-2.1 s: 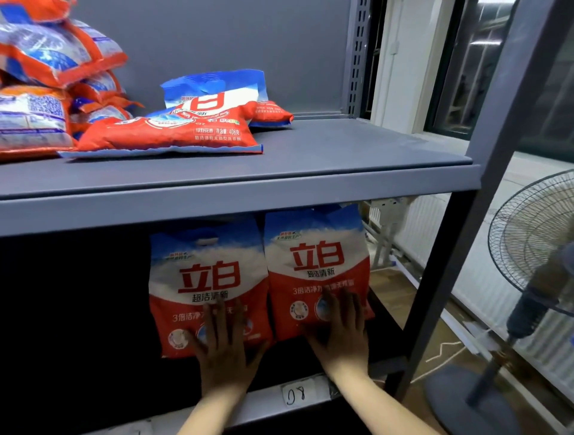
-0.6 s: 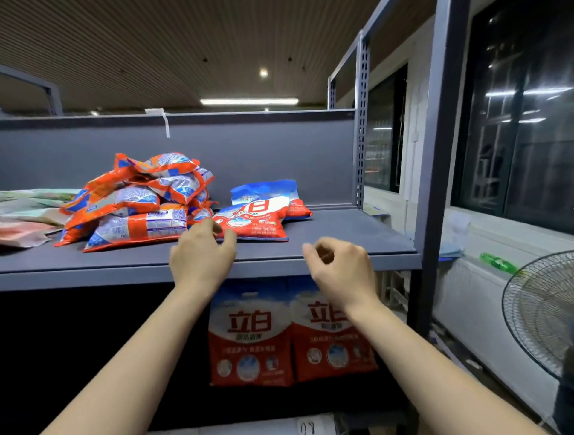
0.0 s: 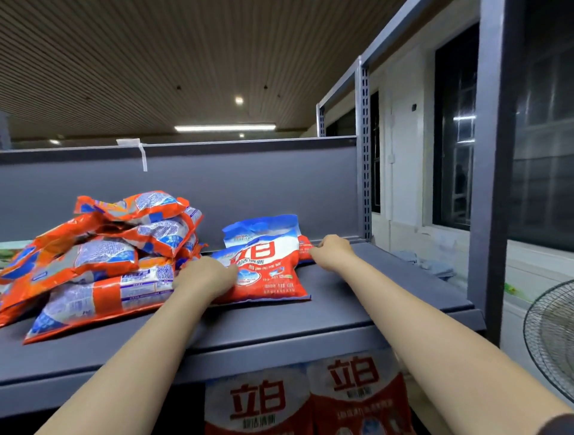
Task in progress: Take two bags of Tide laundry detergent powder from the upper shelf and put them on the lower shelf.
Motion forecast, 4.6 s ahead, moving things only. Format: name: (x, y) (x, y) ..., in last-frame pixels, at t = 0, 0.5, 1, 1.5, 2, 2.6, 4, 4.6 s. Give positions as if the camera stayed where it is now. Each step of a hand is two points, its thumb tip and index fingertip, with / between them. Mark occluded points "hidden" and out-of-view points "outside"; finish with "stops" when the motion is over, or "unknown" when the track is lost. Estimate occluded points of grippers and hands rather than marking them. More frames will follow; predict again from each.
red, white and blue Liby detergent bag: (260, 271) (258, 272) (256, 265) (247, 246) (246, 276) outside outside outside
red, white and blue Liby detergent bag: (269, 232) (274, 228) (308, 226) (353, 247) (384, 258) (422, 429) (371, 425) (372, 429)
left hand: (232, 263)/(206, 265) (229, 262)/(198, 255) (211, 260)/(198, 259) (196, 245)/(189, 242) (168, 307)/(159, 305) outside outside outside
right hand: (313, 251)/(322, 257) (297, 250)/(303, 254) (317, 259)/(328, 247) (333, 256)/(345, 250) (413, 292)/(406, 274) outside (361, 393)/(356, 356) outside/(371, 414)

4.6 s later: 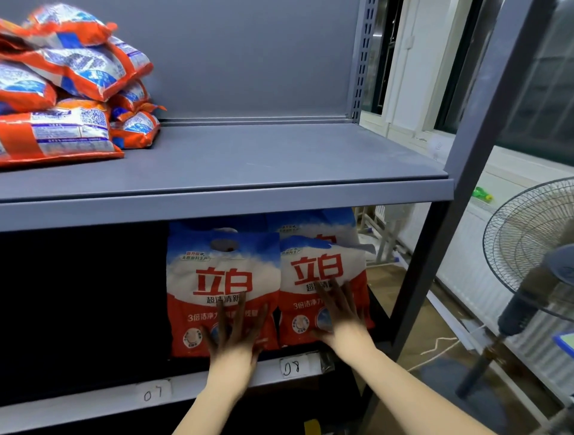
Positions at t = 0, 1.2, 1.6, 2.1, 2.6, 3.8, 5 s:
orange Tide detergent bag: (61, 27) (61, 27) (61, 27) (17, 16) (66, 34) (7, 7) (16, 49)
left hand: (255, 377)/(258, 319) (96, 269)/(96, 279) outside outside outside outside outside
right hand: (310, 329)/(325, 278) (186, 264)/(185, 256) (86, 150)/(93, 144) outside/(5, 12) (9, 31)/(17, 29) outside outside

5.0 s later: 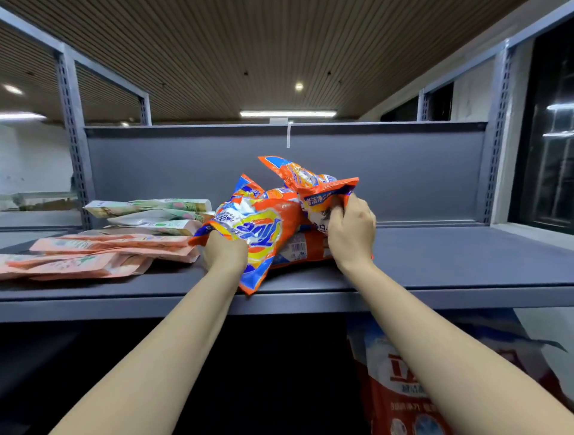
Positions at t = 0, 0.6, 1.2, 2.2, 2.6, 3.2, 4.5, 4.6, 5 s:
orange Tide detergent bag: (253, 233) (227, 251) (260, 243) (242, 288) (237, 400) (226, 380) (247, 327) stops
orange Tide detergent bag: (316, 193) (376, 183) (346, 225) (385, 244) (362, 374) (307, 375) (308, 323) stops
left hand: (234, 245)/(229, 237) (240, 206)/(258, 167) (252, 223)/(207, 219) (194, 270)/(198, 282) (194, 371)/(197, 410) (191, 361)/(196, 374) (252, 337)/(223, 328) (255, 340)/(237, 324) (260, 349)/(252, 327)
right hand: (343, 205)/(340, 206) (437, 162)/(425, 164) (383, 194)/(384, 198) (435, 239)/(427, 261) (401, 337)/(412, 375) (328, 349)/(325, 350) (314, 338)/(332, 320) (313, 340)/(324, 321) (311, 349)/(320, 327)

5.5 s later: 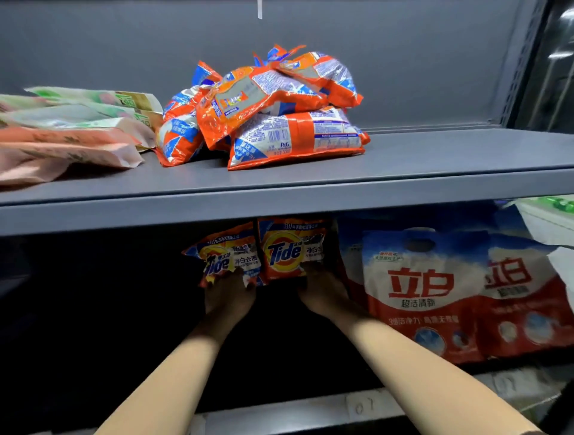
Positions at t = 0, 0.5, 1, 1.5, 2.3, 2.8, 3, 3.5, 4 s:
orange Tide detergent bag: (256, 99) (256, 99) (256, 99) (240, 84) (270, 77) (355, 74) (337, 93) (336, 96) (260, 136)
orange Tide detergent bag: (325, 78) (325, 78) (325, 78) (317, 63) (408, 98) (445, 101) (449, 108) (458, 123) (499, 125)
left hand: (253, 278)/(245, 269) (297, 266)/(286, 270) (221, 127)/(217, 105) (279, 112)/(256, 81) (209, 91)/(219, 89) (367, 48)/outside (348, 38)/(279, 51) (302, 58)/(303, 67) (150, 77)/(190, 112)
right hand: (295, 283)/(297, 261) (325, 272)/(327, 263) (324, 98)/(321, 101) (274, 73)/(283, 80) (487, 26)/(461, 57) (499, 8)/(478, 42) (459, 43)/(490, 45) (492, 68)/(478, 110) outside

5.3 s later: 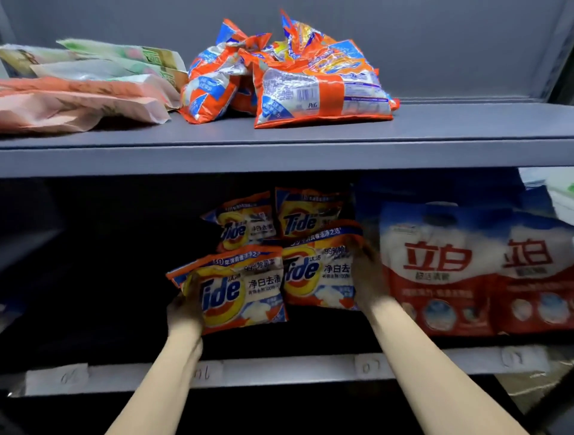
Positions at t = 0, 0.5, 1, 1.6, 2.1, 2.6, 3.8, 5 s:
orange Tide detergent bag: (235, 289) (240, 258) (250, 242) (246, 238) (247, 235) (252, 225) stops
orange Tide detergent bag: (321, 267) (305, 236) (307, 235) (312, 232) (313, 229) (320, 222) stops
orange Tide detergent bag: (213, 85) (213, 85) (213, 85) (213, 85) (213, 85) (213, 85) (211, 70) (281, 72)
orange Tide detergent bag: (323, 94) (323, 94) (323, 94) (323, 94) (323, 94) (323, 94) (325, 106) (363, 79)
left hand: (197, 274)/(202, 278) (212, 244)/(214, 248) (235, 234)/(209, 242) (275, 265)/(286, 231) (286, 263)/(284, 247) (313, 263)/(306, 257) (232, 82)/(228, 70) (301, 57)/(293, 54)
right hand: (345, 236)/(339, 238) (327, 222)/(322, 221) (322, 223)/(330, 216) (317, 248)/(314, 229) (312, 265)/(313, 243) (341, 268)/(339, 244) (261, 97)/(282, 80) (418, 60)/(403, 57)

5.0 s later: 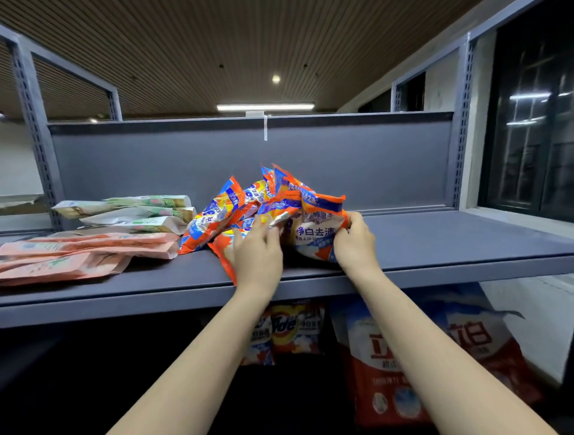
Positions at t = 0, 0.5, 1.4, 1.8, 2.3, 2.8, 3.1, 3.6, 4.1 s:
orange Tide detergent bag: (260, 231) (265, 241) (276, 234) (263, 273) (240, 404) (216, 403) (219, 373) (236, 353) (234, 351)
orange Tide detergent bag: (316, 224) (323, 223) (339, 220) (347, 225) (333, 347) (313, 386) (297, 352) (295, 341) (297, 337)
left hand: (272, 228)/(268, 220) (245, 227)/(239, 238) (235, 215)/(225, 219) (208, 247)/(217, 262) (195, 384)/(210, 399) (177, 405)/(179, 407) (190, 363)/(190, 366) (222, 341)/(198, 342) (264, 373)/(265, 342)
right hand: (343, 224)/(334, 221) (315, 220)/(334, 220) (350, 209)/(347, 215) (370, 218)/(365, 240) (384, 328)/(390, 364) (345, 373)/(343, 389) (320, 335)/(317, 350) (314, 322)/(310, 322) (298, 357)/(296, 331)

